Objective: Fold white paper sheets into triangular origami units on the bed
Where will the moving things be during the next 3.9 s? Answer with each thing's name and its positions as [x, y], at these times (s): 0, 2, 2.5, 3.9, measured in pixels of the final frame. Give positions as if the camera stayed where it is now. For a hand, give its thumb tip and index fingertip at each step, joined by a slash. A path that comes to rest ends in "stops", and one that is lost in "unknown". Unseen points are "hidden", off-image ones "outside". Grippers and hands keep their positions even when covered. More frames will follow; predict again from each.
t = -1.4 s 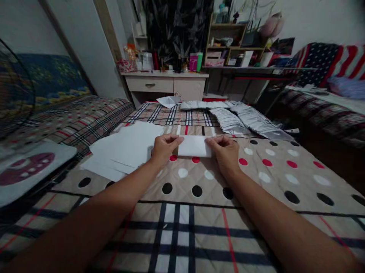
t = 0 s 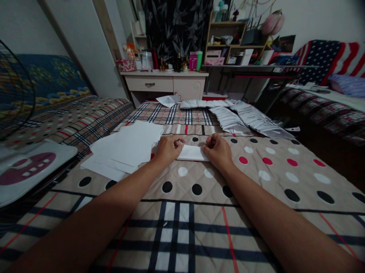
folded white paper sheet: [192, 153] [195, 153] [191, 154] [185, 166]
left hand: [182, 145]/[184, 143] [186, 157]/[188, 142] [189, 161]/[188, 142] [199, 143]/[187, 152]
right hand: [205, 148]/[208, 144] [158, 161]/[175, 137] [199, 147]/[206, 134] [191, 156]/[199, 163]

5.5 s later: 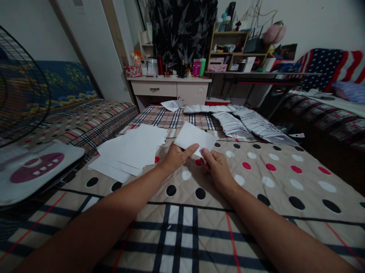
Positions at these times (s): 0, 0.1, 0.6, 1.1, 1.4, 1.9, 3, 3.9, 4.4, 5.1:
folded white paper sheet: [195, 140] [198, 140] [200, 142] [197, 145] [200, 151] [198, 145] [198, 152] [201, 154] [202, 149] [202, 156]
left hand: [201, 145]/[192, 151] [195, 141]/[186, 151] [189, 136]/[185, 143] [192, 141]/[188, 144] [196, 147]/[193, 146] [193, 142]/[189, 144] [197, 154]/[200, 139] [196, 157]/[201, 143] [187, 150]/[192, 152] [191, 165]/[203, 166]
right hand: [203, 148]/[205, 164] [204, 147]/[207, 163] [206, 147]/[211, 162] [215, 143]/[212, 152] [219, 142]/[218, 157] [215, 143]/[213, 154] [210, 146]/[208, 156] [212, 145]/[208, 148] [212, 147]/[211, 146] [216, 152]/[218, 143]

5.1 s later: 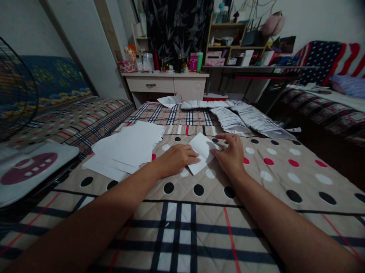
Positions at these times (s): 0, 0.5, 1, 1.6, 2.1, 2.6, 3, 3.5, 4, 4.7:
left hand: [189, 161]/[201, 162] [190, 166]/[195, 165] [200, 171]/[195, 168] [195, 159]/[184, 163] [194, 158]/[185, 160] [193, 156]/[186, 158] [193, 156]/[186, 159] [194, 157]/[186, 158] [189, 155]/[184, 150] [201, 167]/[193, 154]
right hand: [213, 147]/[216, 138] [205, 156]/[207, 153] [208, 159]/[207, 155] [208, 159]/[207, 156] [207, 159]/[207, 156] [208, 159]/[207, 157] [208, 159]/[206, 157] [203, 159]/[207, 157] [207, 160]/[207, 158] [208, 160]/[207, 158]

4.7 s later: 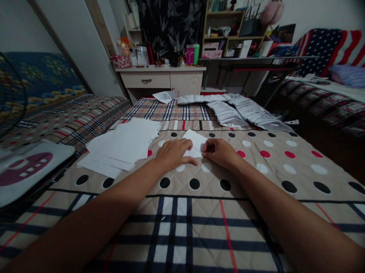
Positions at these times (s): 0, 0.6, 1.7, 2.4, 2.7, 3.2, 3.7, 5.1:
left hand: [198, 162]/[189, 149] [181, 145]/[187, 146] [188, 156]/[187, 153] [188, 159]/[190, 148] [187, 160]/[193, 146] [188, 160]/[193, 157] [193, 158]/[192, 152] [193, 157]/[193, 146]
right hand: [205, 155]/[204, 153] [210, 151]/[203, 144] [200, 154]/[197, 156] [199, 145]/[198, 146] [198, 147]/[199, 144] [197, 147]/[200, 144] stops

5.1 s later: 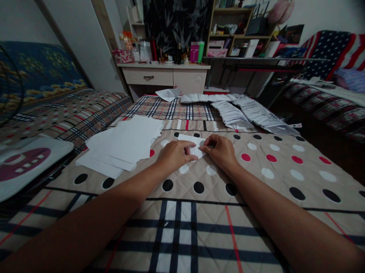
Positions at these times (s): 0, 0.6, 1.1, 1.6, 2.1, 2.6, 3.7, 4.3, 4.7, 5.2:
folded white paper sheet: [195, 146] [195, 145] [195, 146] [199, 147] [200, 145] [196, 132] [205, 143] [194, 158] [195, 154] [205, 154]
left hand: [197, 158]/[197, 147] [197, 159]/[197, 150] [197, 159]/[198, 151] [197, 160]/[198, 151] [197, 160]/[192, 134] [196, 146]/[188, 138] [193, 143]/[190, 150] [191, 136]/[185, 147] [193, 137]/[186, 150] [196, 156]/[190, 158]
right hand: [201, 147]/[206, 147] [202, 146]/[205, 146] [202, 147]/[207, 143] [213, 147]/[215, 140] [205, 146]/[210, 143] [204, 140]/[212, 138] [201, 141]/[203, 143] [191, 159]/[195, 159] [192, 153]/[195, 153] [204, 157]/[206, 157]

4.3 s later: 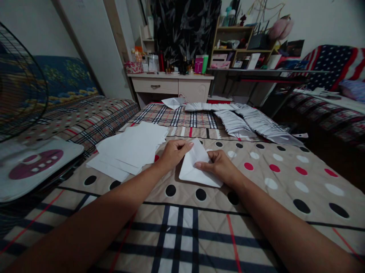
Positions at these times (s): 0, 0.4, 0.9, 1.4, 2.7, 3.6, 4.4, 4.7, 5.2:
folded white paper sheet: [197, 165] [198, 161] [207, 162] [199, 157] stops
left hand: [195, 144]/[188, 154] [196, 144]/[189, 157] [199, 163]/[193, 164] [193, 154]/[191, 151] [193, 161]/[196, 150] [192, 161]/[194, 148] [193, 160]/[191, 149] [192, 160]/[184, 145] [192, 161]/[183, 145]
right hand: [194, 166]/[198, 166] [195, 160]/[198, 160] [207, 164]/[209, 164] [207, 162]/[207, 152] [207, 157]/[205, 149] [207, 157]/[206, 149] [207, 157]/[208, 152] stops

